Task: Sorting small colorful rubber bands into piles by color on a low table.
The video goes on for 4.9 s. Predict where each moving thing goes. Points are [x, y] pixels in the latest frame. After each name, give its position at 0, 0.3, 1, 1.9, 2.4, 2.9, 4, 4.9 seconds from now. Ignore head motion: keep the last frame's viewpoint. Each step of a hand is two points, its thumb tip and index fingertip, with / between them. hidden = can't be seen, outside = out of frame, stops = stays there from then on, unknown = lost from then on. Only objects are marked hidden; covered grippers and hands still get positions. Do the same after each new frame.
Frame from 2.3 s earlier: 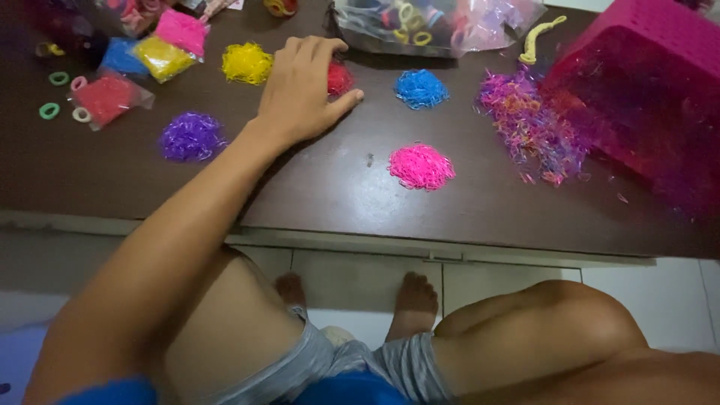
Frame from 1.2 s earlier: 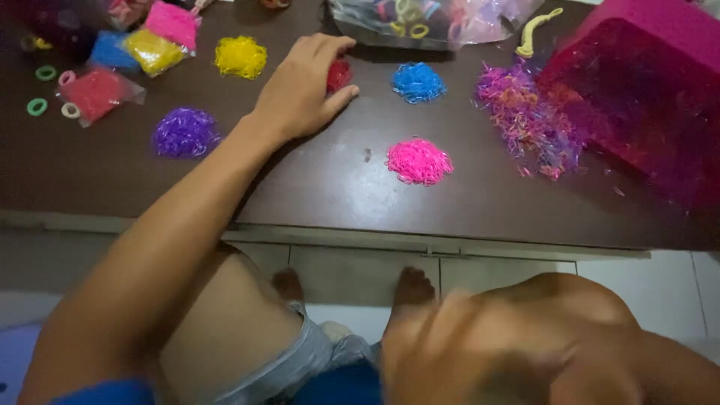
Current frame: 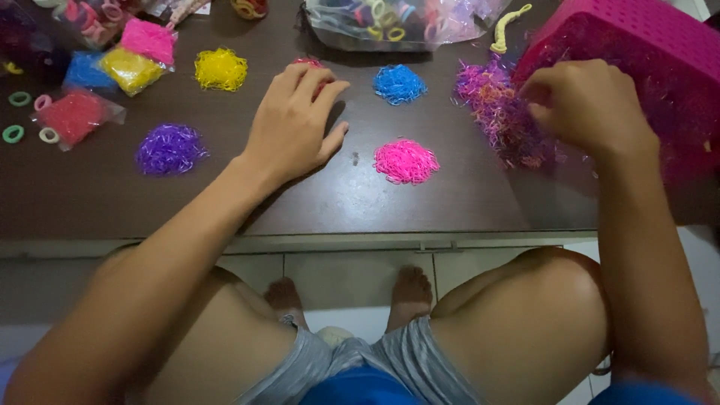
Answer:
left hand: [344, 122]/[344, 82] [345, 122]/[344, 82] [345, 122]/[344, 82] outside/[520, 362] [529, 384]/[498, 346] [384, 353]/[383, 365] [365, 136]/[359, 133] [362, 140]/[359, 136]
right hand: [546, 111]/[532, 94] [538, 118]/[528, 99] [506, 104]/[501, 98] [453, 83]/[448, 65] [475, 72]/[475, 53] [469, 87]/[460, 76] [472, 92]/[473, 77] [510, 81]/[502, 67]

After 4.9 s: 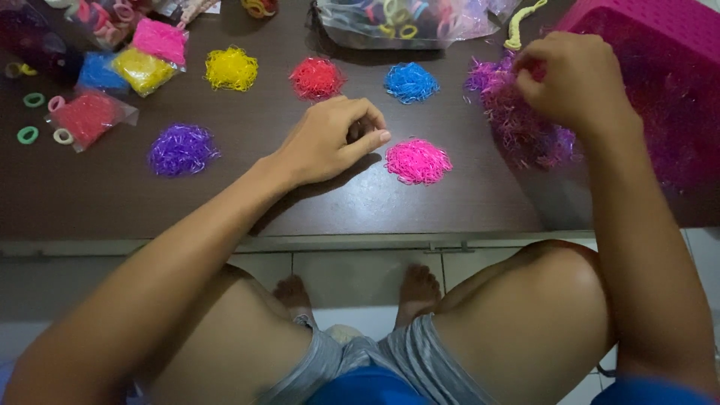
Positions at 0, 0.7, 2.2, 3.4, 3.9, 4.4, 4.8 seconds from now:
right hand: [529, 77]/[521, 62] [536, 88]/[529, 72] [518, 93]/[515, 74] [515, 89]/[501, 78] [495, 102]/[492, 94] [449, 137]/[445, 135] [444, 139]/[436, 133]

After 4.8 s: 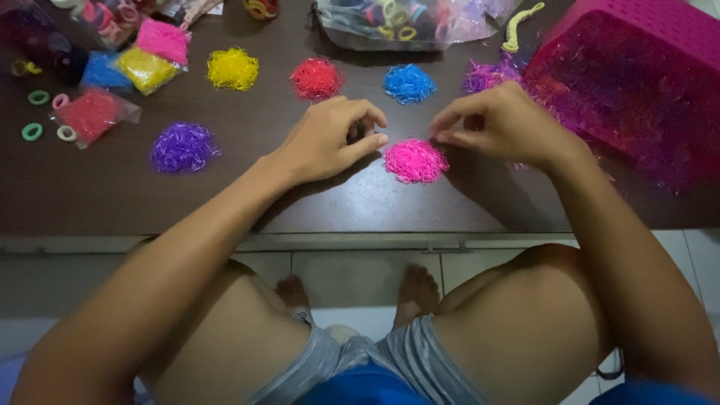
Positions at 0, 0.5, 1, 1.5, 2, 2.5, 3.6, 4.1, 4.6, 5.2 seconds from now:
small purple rubber band: hidden hidden hidden hidden hidden hidden hidden [511, 137] [458, 140] hidden
left hand: [379, 139]/[379, 127] [404, 143]/[397, 112] [415, 166]/[413, 118] [415, 168]/[411, 120] [412, 168]/[411, 122] [411, 169]/[409, 121] [410, 170]/[409, 121] [409, 170]/[409, 121] [409, 155]/[414, 126] [283, 125]/[279, 115]
right hand: [447, 137]/[438, 132] [491, 102]/[488, 93] [518, 82]/[505, 74] [548, 123]/[535, 107] [520, 119]/[520, 110] [546, 153]/[531, 148] [535, 163]/[527, 153] [527, 143]/[521, 129] [468, 140]/[470, 136] [448, 136]/[445, 126]

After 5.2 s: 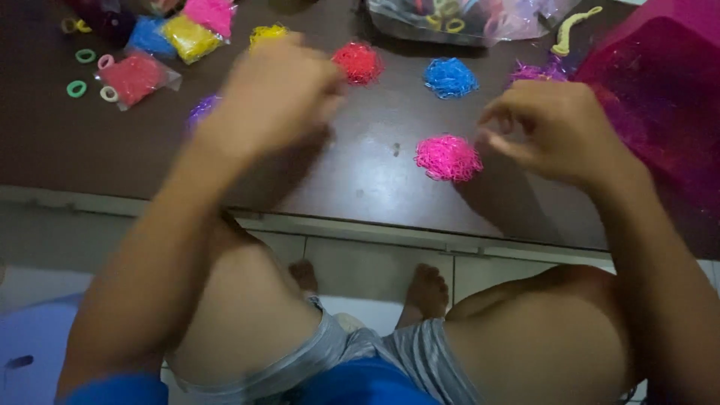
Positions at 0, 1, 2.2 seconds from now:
left hand: [323, 104]/[320, 94] [332, 118]/[333, 106] [223, 114]/[240, 90]
right hand: [491, 133]/[490, 122] [566, 115]/[560, 96] [547, 131]/[543, 111]

